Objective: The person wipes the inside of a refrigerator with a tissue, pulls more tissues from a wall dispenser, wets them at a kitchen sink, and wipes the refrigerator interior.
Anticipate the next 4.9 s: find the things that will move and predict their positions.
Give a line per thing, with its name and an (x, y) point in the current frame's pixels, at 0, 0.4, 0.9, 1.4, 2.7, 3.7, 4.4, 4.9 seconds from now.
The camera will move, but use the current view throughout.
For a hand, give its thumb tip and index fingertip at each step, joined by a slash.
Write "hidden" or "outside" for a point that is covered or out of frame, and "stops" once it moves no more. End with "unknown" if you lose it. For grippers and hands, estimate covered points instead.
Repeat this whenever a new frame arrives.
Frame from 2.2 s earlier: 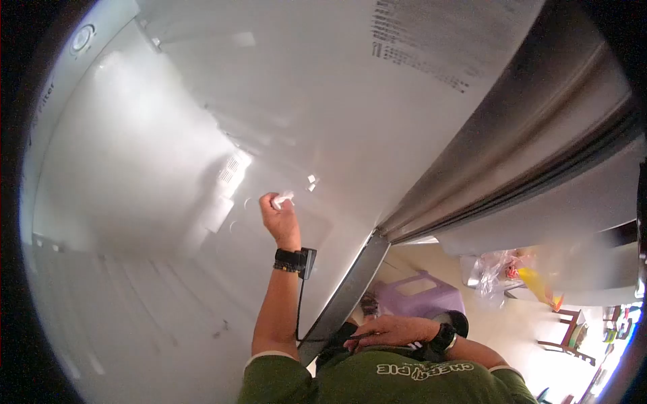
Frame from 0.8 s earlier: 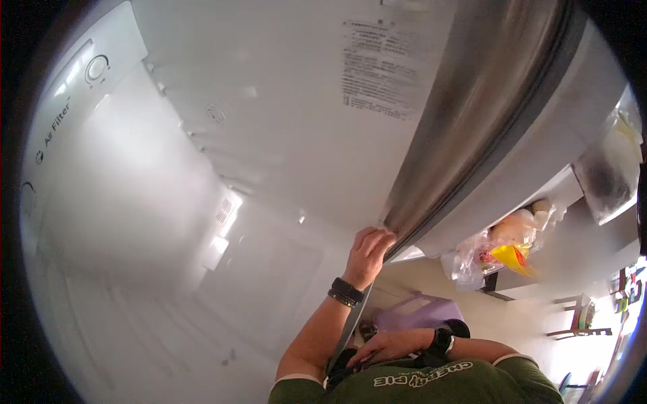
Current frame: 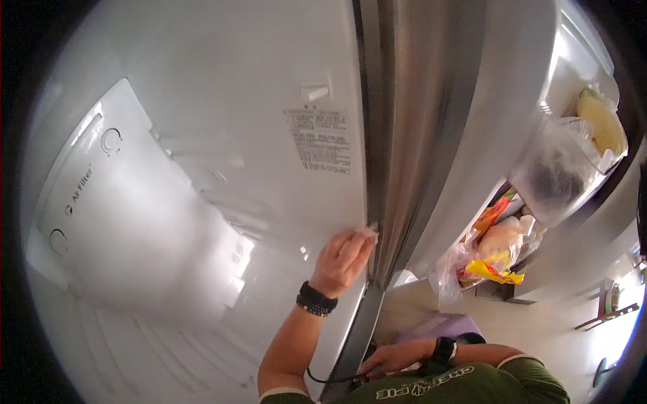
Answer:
crumpled white tissue: (370, 233) outside (374, 194) (289, 176) (263, 142) (336, 251) (336, 256) (260, 232)
left hand: (363, 245)/(372, 235) (318, 1)/outside (372, 219)/(382, 204) (280, 179)/(277, 169) (260, 152)/(256, 142) (334, 256)/(337, 253) (339, 265)/(340, 260) (260, 238)/(256, 230)

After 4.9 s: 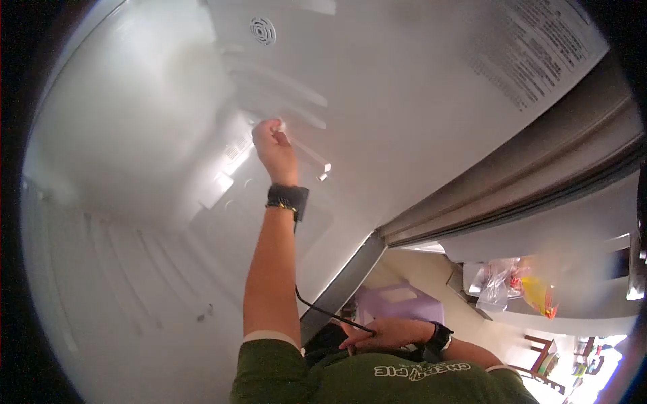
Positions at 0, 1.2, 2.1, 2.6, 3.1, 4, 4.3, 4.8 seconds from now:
crumpled white tissue: (281, 127) (277, 163) (308, 202) (260, 145) (336, 206) (308, 277) (258, 275) (274, 270)
left hand: (279, 135)/(278, 123) (274, 165)/(271, 159) (304, 203)/(305, 201) (257, 150)/(262, 143) (328, 208)/(336, 203) (306, 282)/(310, 279) (254, 278)/(255, 275) (274, 275)/(274, 267)
right hand: (357, 348)/(343, 346) (339, 332)/(323, 333) (339, 344)/(325, 344) (346, 327)/(333, 328) (348, 339)/(334, 339) (363, 374)/(344, 374) (361, 378)/(341, 378) (360, 360)/(343, 361)

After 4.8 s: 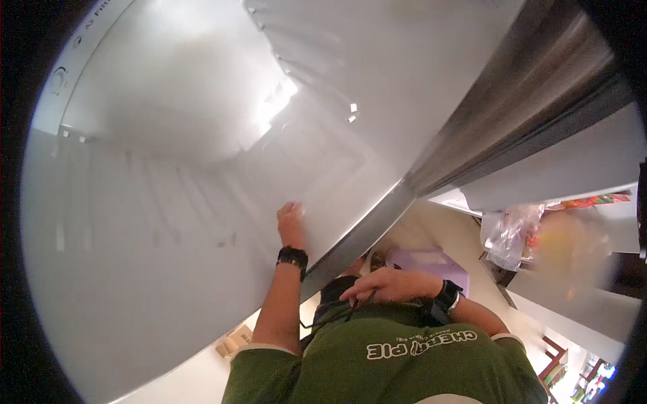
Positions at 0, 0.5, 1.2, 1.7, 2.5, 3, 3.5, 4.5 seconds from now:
crumpled white tissue: (300, 209) (335, 167) (328, 139) (288, 105) (257, 148) (261, 125) (247, 134) (275, 113)
left hand: (300, 213)/(301, 206) (329, 165)/(334, 161) (325, 152)/(329, 144) (294, 116)/(288, 106) (256, 155)/(255, 147) (256, 125)/(257, 124) (245, 138)/(246, 135) (278, 123)/(277, 121)
right hand: (360, 302)/(343, 299) (358, 280)/(344, 276) (344, 262)/(335, 264) (340, 261)/(330, 261) (352, 273)/(341, 271) (349, 267)/(343, 262) (342, 265)/(342, 265) (340, 259)/(334, 261)

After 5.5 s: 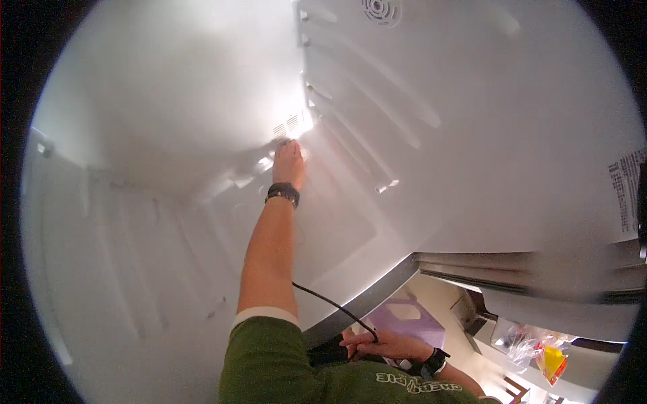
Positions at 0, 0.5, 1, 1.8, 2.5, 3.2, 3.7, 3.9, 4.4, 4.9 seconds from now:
crumpled white tissue: (301, 150) (315, 187) (338, 225) (299, 184) (335, 233) (297, 172) (303, 164) (314, 175) (352, 231) (315, 147)
left hand: (298, 156)/(297, 144) (309, 190)/(312, 185) (340, 233)/(341, 231) (295, 185)/(294, 187) (333, 225)/(330, 224) (292, 167)/(293, 162) (298, 167)/(300, 164) (309, 176)/(311, 173) (351, 229)/(346, 228) (309, 150)/(311, 145)
right hand: (359, 349)/(342, 344) (359, 358)/(341, 354) (360, 366)/(341, 357) (366, 353)/(349, 348) (371, 366)/(353, 358) (372, 349)/(354, 343) (366, 344)/(347, 338) (364, 346)/(347, 340) (360, 352)/(342, 344) (375, 343)/(357, 335)

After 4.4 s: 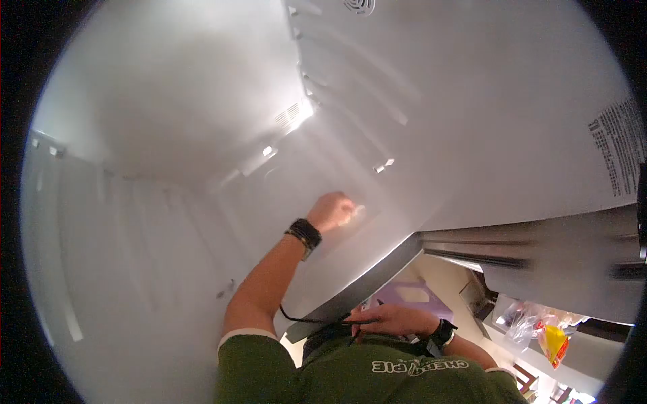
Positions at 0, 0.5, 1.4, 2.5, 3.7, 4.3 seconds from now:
crumpled white tissue: (354, 212) (315, 133) (364, 228) (299, 195) hidden (297, 225)
left hand: (352, 210)/(349, 209) (310, 137)/(311, 132) (362, 228)/(358, 229) (296, 194)/(296, 195) (256, 214)/(256, 214) (294, 227)/(294, 229)
right hand: (361, 329)/(345, 321) (376, 320)/(359, 313) (371, 356)/(352, 348) (373, 340)/(355, 331) (377, 337)/(359, 330) (377, 352)/(358, 346)

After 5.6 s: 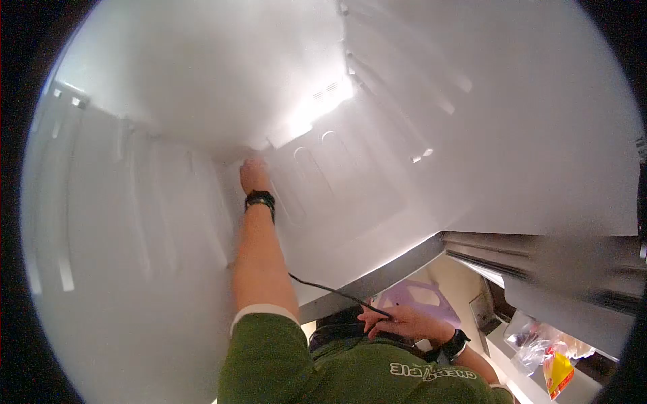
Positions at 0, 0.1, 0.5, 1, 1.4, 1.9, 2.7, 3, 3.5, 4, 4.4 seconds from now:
crumpled white tissue: hidden hidden hidden (336, 225) (358, 273) (367, 309) (290, 315) (362, 264) (431, 248) (310, 312) (334, 294)
left hand: (263, 165)/(261, 166) (269, 178)/(267, 179) (315, 235)/(311, 235) (333, 225)/(333, 225) (359, 273)/(361, 269) (360, 321)/(365, 310) (229, 400)/(167, 376) (217, 383)/(171, 375) (219, 382)/(172, 375) (218, 384)/(174, 374) (221, 387)/(174, 378)
right hand: (376, 326)/(361, 316) (377, 329)/(360, 319) (379, 357)/(361, 347) (382, 365)/(368, 354) (386, 368)/(366, 352) (372, 314)/(363, 297) (296, 322)/(290, 311) (368, 274)/(366, 260) (430, 251)/(434, 246) (311, 312)/(313, 311) (337, 293)/(337, 292)

